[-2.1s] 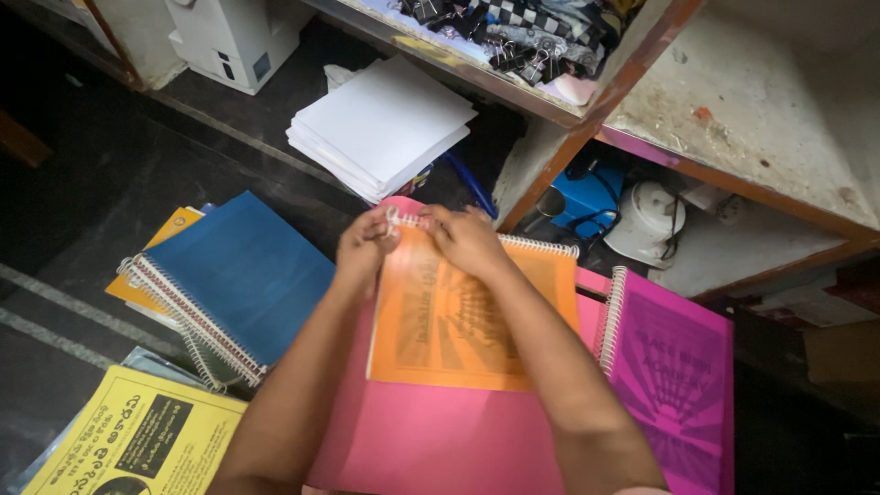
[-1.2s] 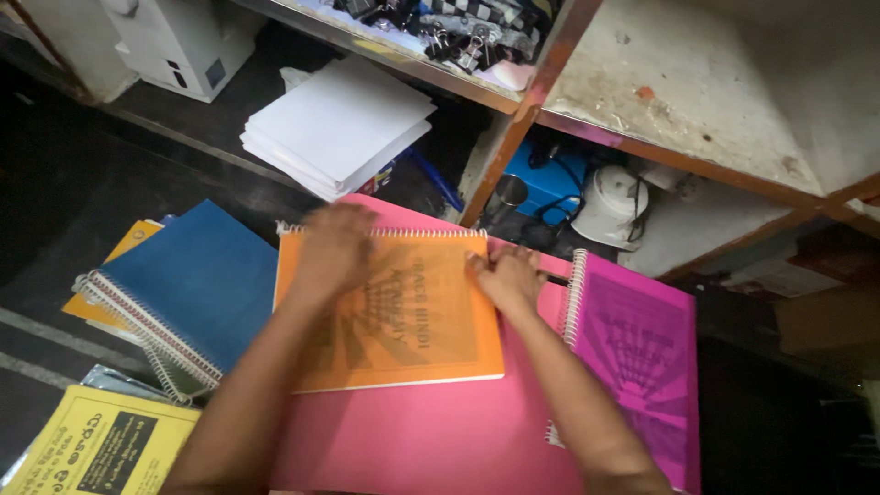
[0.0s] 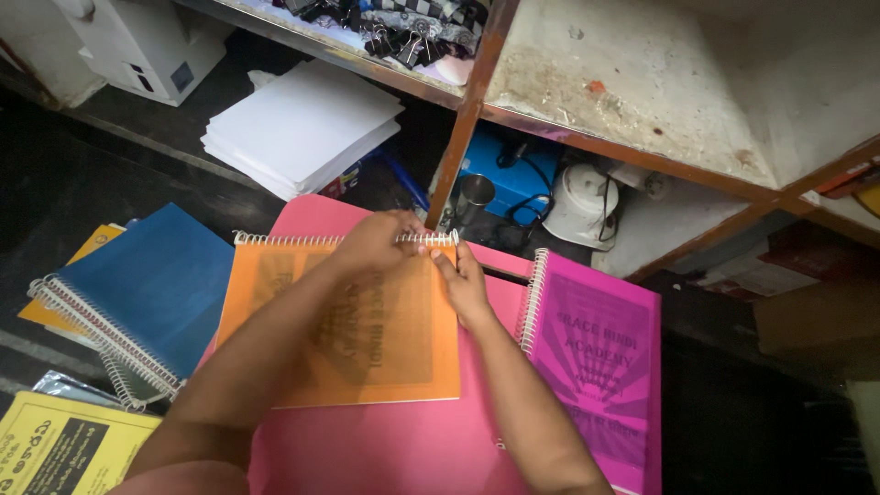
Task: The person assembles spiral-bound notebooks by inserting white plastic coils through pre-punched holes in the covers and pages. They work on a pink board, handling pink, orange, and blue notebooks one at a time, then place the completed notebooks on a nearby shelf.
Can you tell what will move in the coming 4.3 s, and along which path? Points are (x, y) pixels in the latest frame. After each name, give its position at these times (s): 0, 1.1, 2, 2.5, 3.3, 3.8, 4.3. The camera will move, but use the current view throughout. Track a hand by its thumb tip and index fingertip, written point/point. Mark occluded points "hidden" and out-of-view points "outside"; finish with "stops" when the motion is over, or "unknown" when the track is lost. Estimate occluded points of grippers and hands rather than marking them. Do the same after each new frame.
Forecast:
orange spiral-bound notebook: (344, 322) (340, 327) (354, 323) (367, 321) (365, 300) (353, 284) (361, 309)
left hand: (422, 248)/(422, 235) (443, 241)/(445, 233) (387, 234)/(380, 234) (348, 237)/(343, 235) (311, 251)/(301, 234) (321, 231)/(337, 189) (360, 261)/(388, 220)
right hand: (435, 251)/(433, 238) (435, 255)/(433, 251) (446, 250)/(441, 246) (458, 245)/(452, 242) (467, 268)/(463, 227) (357, 433)/(339, 414) (434, 241)/(459, 217)

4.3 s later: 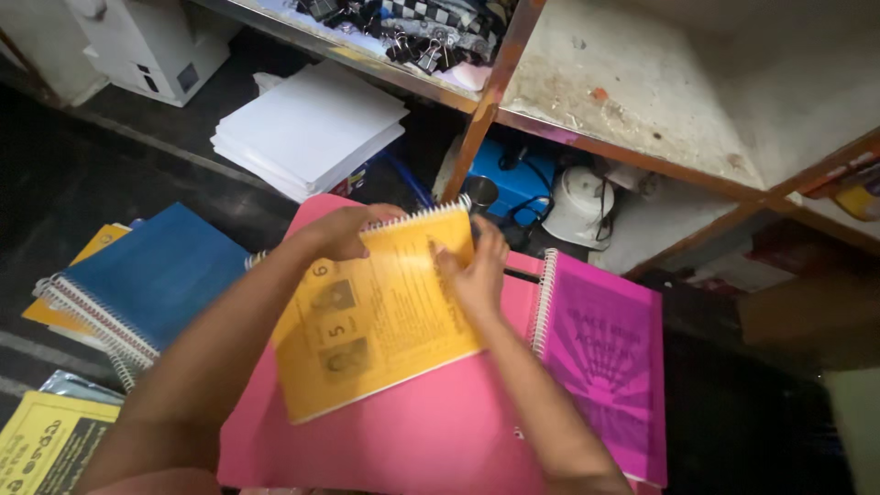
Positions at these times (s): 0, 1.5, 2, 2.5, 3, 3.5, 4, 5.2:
orange spiral-bound notebook: (374, 309) (377, 316) (381, 316) (385, 315) (391, 307) (398, 308) (394, 310) (391, 305)
left hand: (372, 262)/(401, 222) (465, 243)/(477, 229) (446, 245)/(448, 237) (408, 239)/(402, 235) (336, 233)/(313, 228) (320, 236)/(322, 229) (317, 244)/(305, 231) (314, 243)/(294, 215)
right hand: (448, 243)/(472, 220) (465, 249)/(464, 248) (469, 252)/(467, 242) (468, 250)/(466, 246) (480, 244)/(480, 247) (495, 236)/(512, 221) (334, 231)/(333, 226) (310, 218)/(315, 217)

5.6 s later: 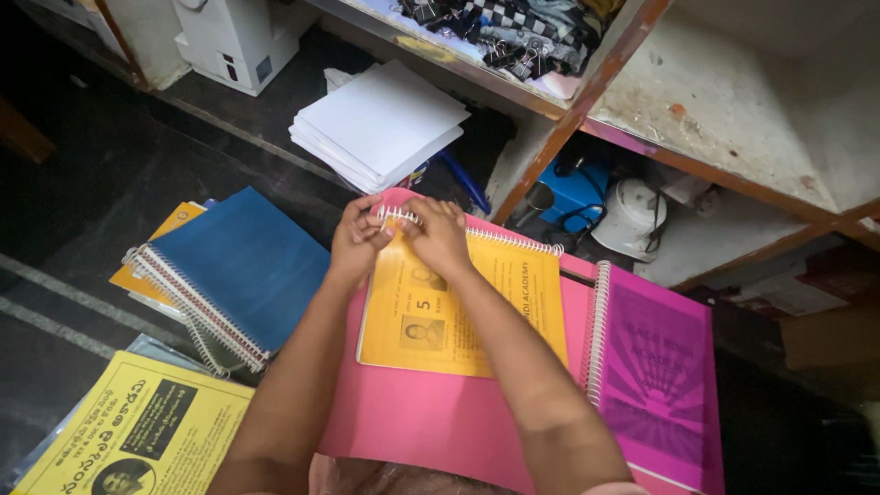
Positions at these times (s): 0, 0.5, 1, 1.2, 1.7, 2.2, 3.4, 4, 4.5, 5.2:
left hand: (394, 233)/(379, 200) (394, 233)/(385, 203) (397, 229)/(392, 223) (396, 233)/(385, 208) (396, 235)/(389, 210) (393, 234)/(393, 209) (511, 228)/(512, 217) (529, 236)/(523, 225) (549, 241)/(543, 229) (565, 240)/(564, 226)
right hand: (400, 220)/(405, 209) (405, 214)/(408, 212) (411, 221)/(413, 215) (403, 222)/(406, 213) (406, 219)/(413, 212) (423, 228)/(428, 224) (539, 259)/(545, 241) stops

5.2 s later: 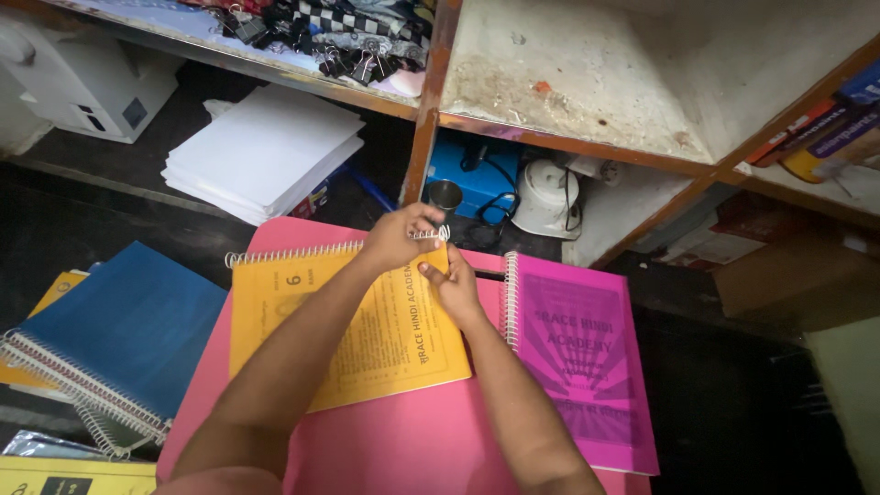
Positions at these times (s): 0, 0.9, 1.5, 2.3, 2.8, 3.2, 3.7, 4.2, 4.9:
orange spiral-bound notebook: (346, 327) (351, 328) (387, 309) (570, 350) (515, 338) (510, 349) (510, 349) (501, 353) (522, 332)
left hand: (441, 240)/(439, 226) (296, 240)/(285, 252) (349, 290)/(389, 280) (508, 312)/(479, 275) (473, 322)/(465, 288) (439, 289)/(425, 254) (484, 175)/(487, 134) (450, 305)/(431, 269) (466, 333)/(468, 262)
right hand: (421, 266)/(424, 244) (427, 264)/(428, 248) (419, 476)/(400, 424) (603, 356)/(633, 332) (531, 318)/(568, 296) (507, 293)/(533, 255) (504, 232)/(522, 195) (476, 300)/(487, 266) (545, 289)/(595, 268)

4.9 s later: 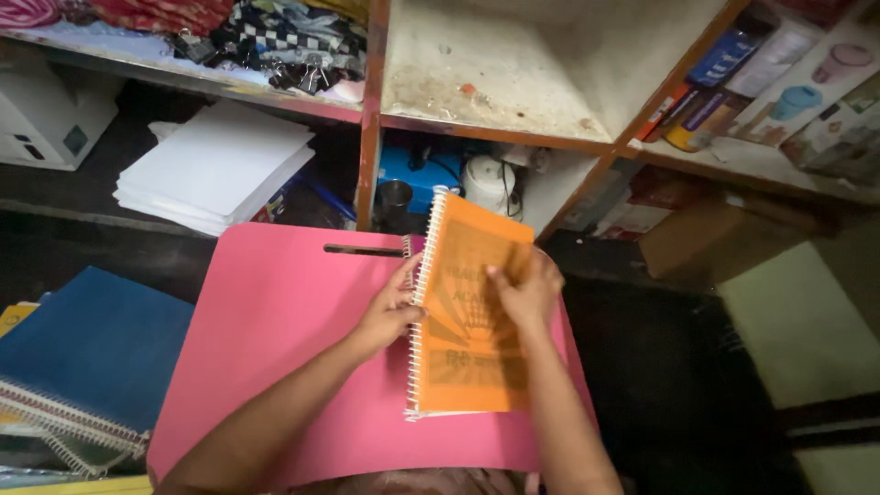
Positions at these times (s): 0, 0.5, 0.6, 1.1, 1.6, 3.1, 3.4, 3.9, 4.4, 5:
orange spiral-bound notebook: (472, 305) (479, 171) (467, 165) (466, 122) (466, 84) (473, 53) stops
magenta spiral-bound notebook: (414, 245) (414, 245) (414, 245) (414, 245) (414, 245) (414, 245) (414, 245) (481, 323) (471, 325) (457, 325)
left hand: (423, 314)/(420, 251) (420, 174)/(407, 126) (403, 203)/(391, 159) (390, 173)/(394, 143) (447, 173)/(454, 129) (468, 119)/(449, 86) (448, 158)/(437, 109) (424, 279)/(420, 251) (409, 277)/(393, 247) (452, 287)/(447, 281)
right hand: (492, 271)/(532, 247) (533, 189)/(532, 170) (522, 180)/(511, 161) (530, 175)/(538, 155) (517, 157)/(516, 135) (507, 120)/(542, 85) (512, 151)/(529, 126) (436, 277)/(448, 249) (423, 284)/(421, 256) (486, 286)/(496, 282)

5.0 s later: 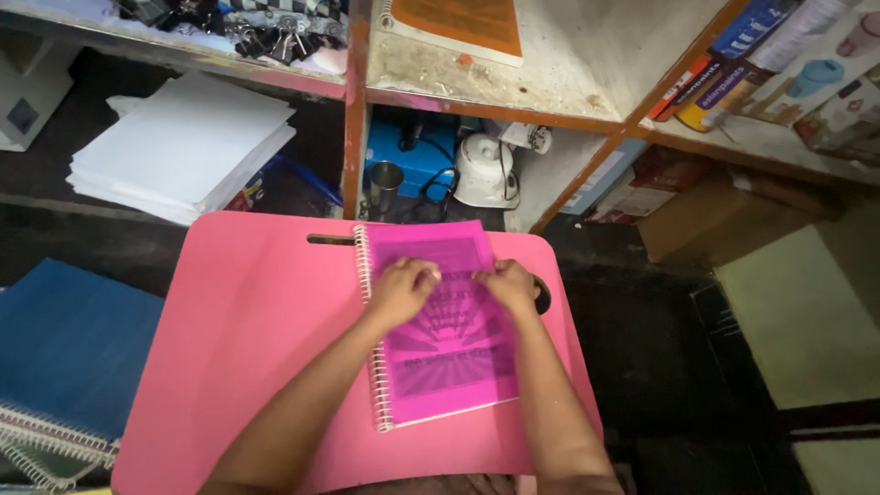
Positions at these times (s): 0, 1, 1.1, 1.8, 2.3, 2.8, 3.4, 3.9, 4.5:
magenta spiral-bound notebook: (443, 320) (430, 319) (432, 317) (415, 327) (417, 341) (415, 344) (410, 352) (415, 338) (454, 297)
left hand: (437, 280)/(432, 272) (405, 270)/(407, 246) (367, 268)/(356, 244) (397, 266)/(403, 233) (433, 219)/(433, 201) (447, 232)/(458, 216) (435, 208)/(424, 214) (372, 328)/(368, 306) (371, 309)/(372, 284)
right hand: (473, 276)/(484, 271) (483, 273)/(492, 253) (485, 271)/(497, 255) (474, 250)/(506, 216) (454, 225)/(445, 218) (460, 232)/(454, 214) (445, 232)/(443, 227) (482, 218)/(483, 213) (551, 239)/(586, 216)

